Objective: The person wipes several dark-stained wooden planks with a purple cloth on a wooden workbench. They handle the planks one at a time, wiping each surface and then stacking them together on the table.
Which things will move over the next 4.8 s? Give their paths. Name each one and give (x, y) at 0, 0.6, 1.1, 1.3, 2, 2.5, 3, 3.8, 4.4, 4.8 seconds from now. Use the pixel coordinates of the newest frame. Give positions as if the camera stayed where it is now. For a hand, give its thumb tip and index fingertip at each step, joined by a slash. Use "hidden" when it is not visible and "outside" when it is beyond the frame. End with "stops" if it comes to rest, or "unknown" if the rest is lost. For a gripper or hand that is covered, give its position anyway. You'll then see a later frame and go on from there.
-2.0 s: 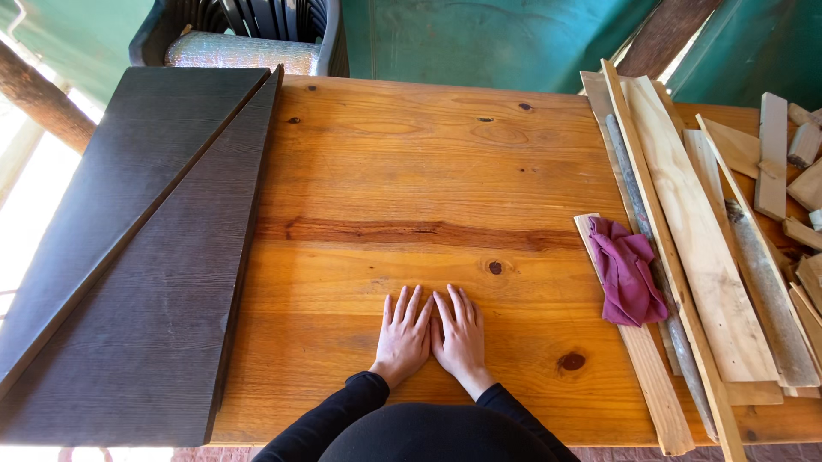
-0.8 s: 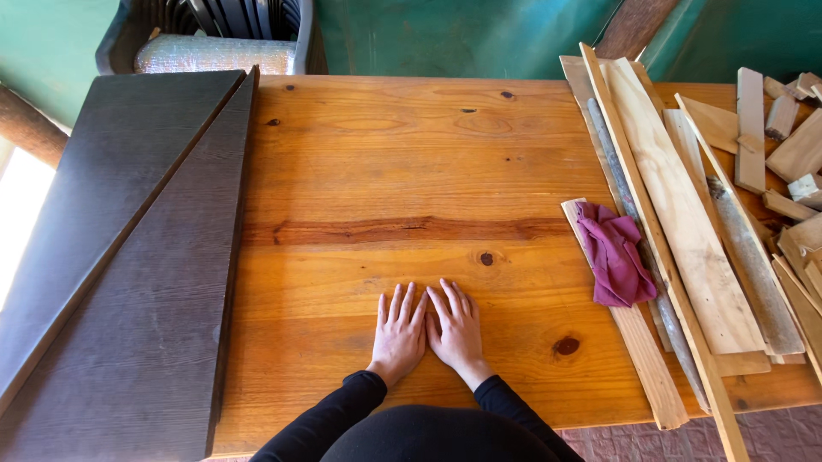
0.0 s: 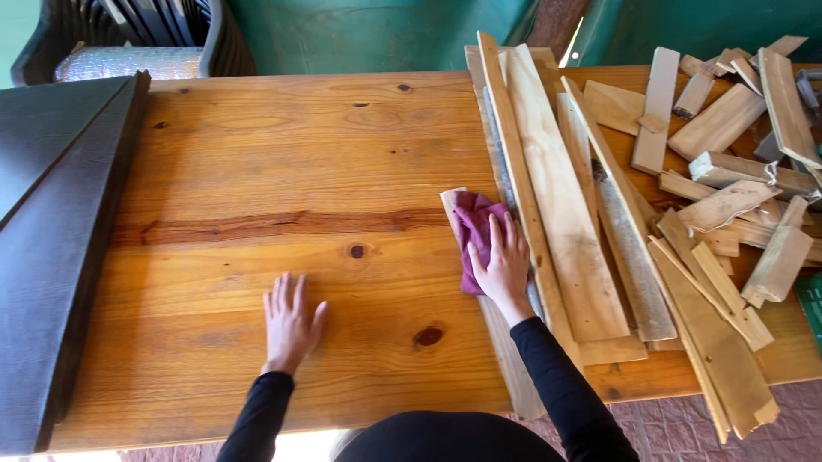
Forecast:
purple cloth: (480, 239) (482, 240) (482, 234) (466, 224) (324, 270) (316, 268) (241, 247) outside (74, 141) (95, 93)
left hand: (325, 305)/(303, 275) (441, 287)/(434, 257) (442, 285)/(433, 256) (422, 275)/(412, 246) (250, 291)/(246, 264) (246, 289)/(243, 262) (168, 279)/(158, 246) outside (82, 170)/(81, 150) (70, 167)/(71, 146)
right hand: (468, 243)/(491, 216) (472, 242)/(478, 219) (480, 232)/(480, 212) (466, 222)/(466, 197) (325, 271)/(326, 247) (319, 267)/(321, 248) (260, 250)/(259, 225) outside (91, 148)/(77, 130) (100, 92)/(100, 79)

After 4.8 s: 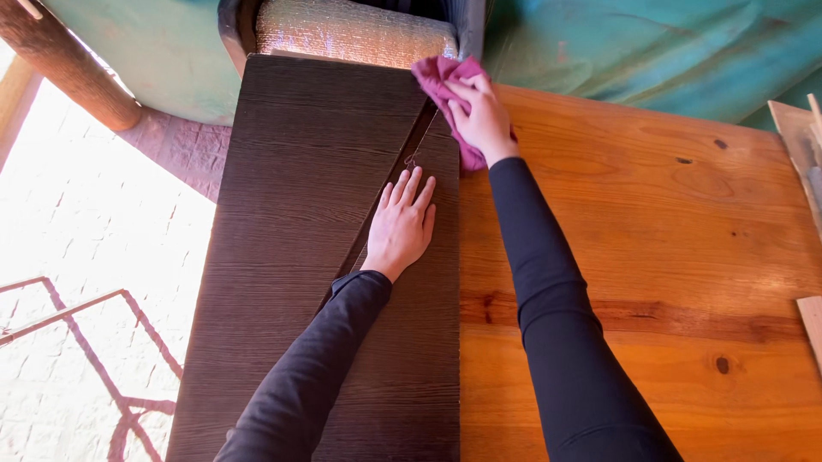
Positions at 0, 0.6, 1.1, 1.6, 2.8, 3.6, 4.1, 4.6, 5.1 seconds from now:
purple cloth: (460, 105) (435, 165) (444, 160) (447, 149) (437, 177) (427, 218) (409, 288) (423, 247) (397, 340)
left hand: (434, 207)/(433, 177) (436, 235)/(438, 204) (435, 280)/(442, 245) (436, 278)/(441, 244) (427, 355)/(434, 319) (396, 407)/(395, 363) (395, 402)/(394, 358) (388, 439)/(389, 393) (385, 441)/(386, 399)
right hand: (449, 100)/(447, 80) (426, 181)/(414, 165) (432, 169)/(423, 155) (437, 149)/(429, 131) (422, 180)/(414, 167) (414, 228)/(403, 212) (395, 306)/(383, 293) (408, 257)/(399, 239) (384, 362)/(369, 347)

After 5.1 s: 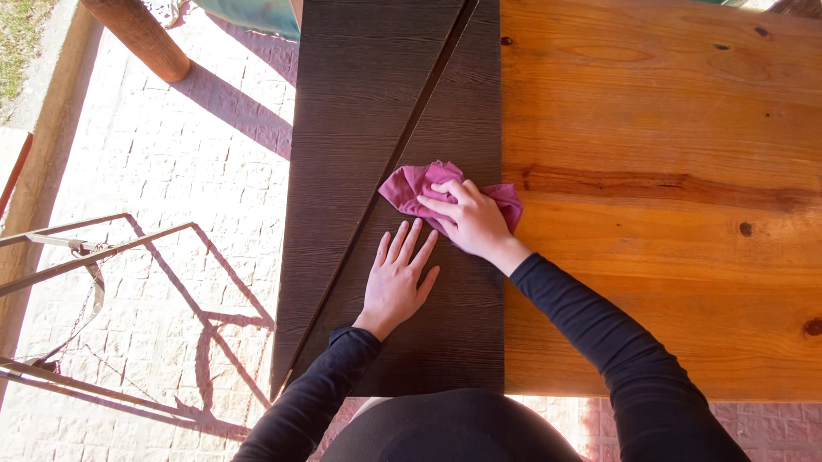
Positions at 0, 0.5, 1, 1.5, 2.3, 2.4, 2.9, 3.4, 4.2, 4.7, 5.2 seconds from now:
purple cloth: (444, 195) (438, 210) (448, 194) (442, 258) (427, 278) (414, 290) (393, 281) (361, 348) (403, 296) (410, 335) (606, 295)
left hand: (438, 268)/(438, 233) (431, 329)/(435, 294) (426, 341)/(430, 306) (415, 359)/(426, 327) (401, 378)/(398, 342) (395, 376)/(384, 341) (396, 384)/(367, 348) (370, 404)/(342, 350) (380, 378)/(360, 333) (383, 374)/(354, 336) (505, 338)/(489, 294)
right hand: (434, 215)/(421, 201) (424, 226)/(412, 211) (434, 207)/(423, 189) (430, 273)/(419, 254) (414, 289)/(406, 271) (400, 305)/(389, 287) (382, 296)/(368, 281) (347, 381)/(339, 372) (400, 310)/(378, 295) (408, 355)/(385, 334) (598, 297)/(600, 274)

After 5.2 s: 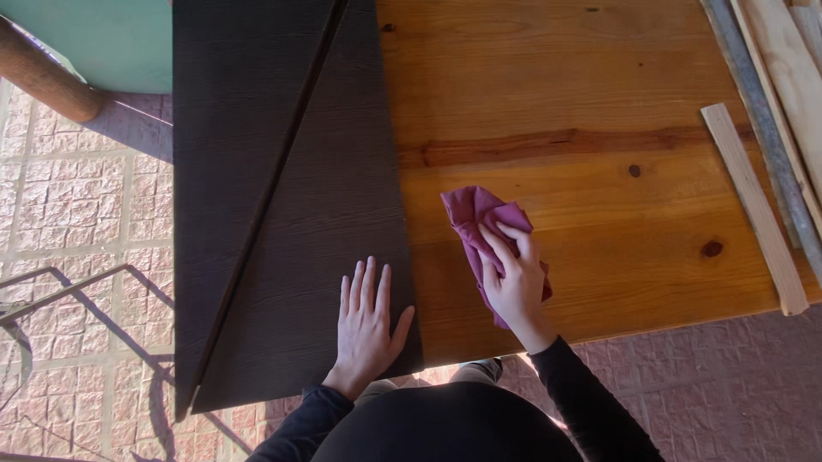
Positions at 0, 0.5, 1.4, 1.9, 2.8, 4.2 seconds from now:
purple cloth: (492, 246) (619, 245) (607, 254) (717, 231) (736, 220) (763, 228)
left hand: (411, 307)/(386, 267) (581, 266)/(563, 234) (594, 271)/(580, 237) (613, 264)/(593, 232) (736, 260)/(730, 227) (584, 274)/(574, 242)
right hand: (487, 251)/(482, 227) (630, 246)/(639, 212) (626, 258)/(622, 233) (751, 231)/(758, 202) (769, 223)/(770, 199) (606, 258)/(607, 234)

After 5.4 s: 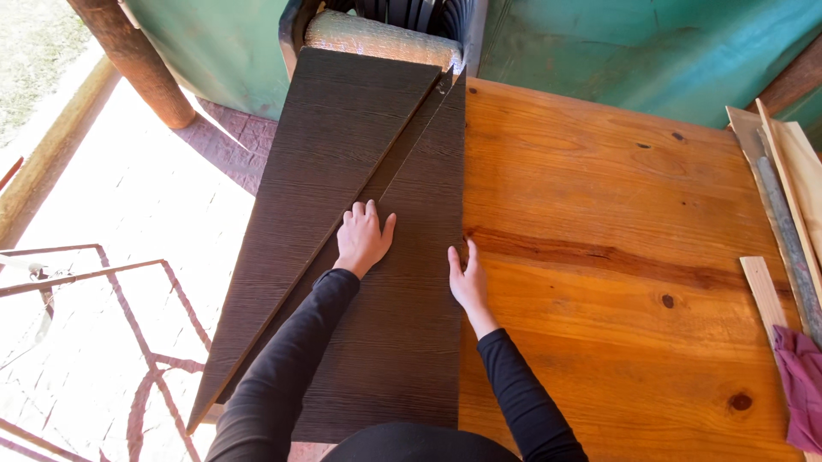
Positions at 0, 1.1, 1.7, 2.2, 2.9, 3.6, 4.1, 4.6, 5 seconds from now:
purple cloth: (801, 385) (801, 385) (801, 385) (801, 385) (801, 385) (801, 385) (801, 385) (780, 375) (759, 372)
dark triangular wooden plank: (392, 308) (634, 331) (658, 321) (656, 321) (676, 319) (683, 319) stops
left hand: (396, 218)/(370, 204) (622, 229)/(596, 240) (650, 230)/(629, 231) (653, 237)/(640, 234) (668, 254)/(657, 230) (692, 306)/(696, 278) (696, 313)/(692, 286) (776, 352)/(771, 321) (763, 352)/(762, 322)
right hand: (448, 247)/(468, 238) (702, 268)/(699, 260) (719, 266)/(715, 259) (697, 272)/(710, 268) (720, 279)/(748, 261) (705, 307)/(708, 280) (745, 316)/(753, 288) (814, 375)/outside (798, 367)/(805, 348)

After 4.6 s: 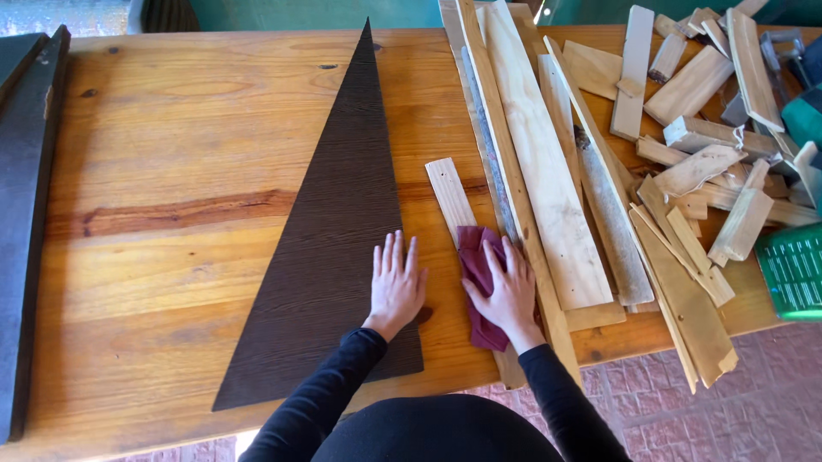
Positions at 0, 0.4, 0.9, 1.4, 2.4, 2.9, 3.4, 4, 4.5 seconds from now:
purple cloth: (485, 282) (484, 283) (482, 271) (299, 234) (61, 247) outside outside outside outside
left hand: (426, 269)/(416, 238) (416, 272)/(408, 241) (399, 260)/(386, 231) (162, 237)/(132, 209) outside outside outside outside outside
right hand: (463, 282)/(484, 241) (472, 274)/(475, 252) (474, 261)/(475, 239) (273, 224)/(264, 198) outside outside outside outside outside

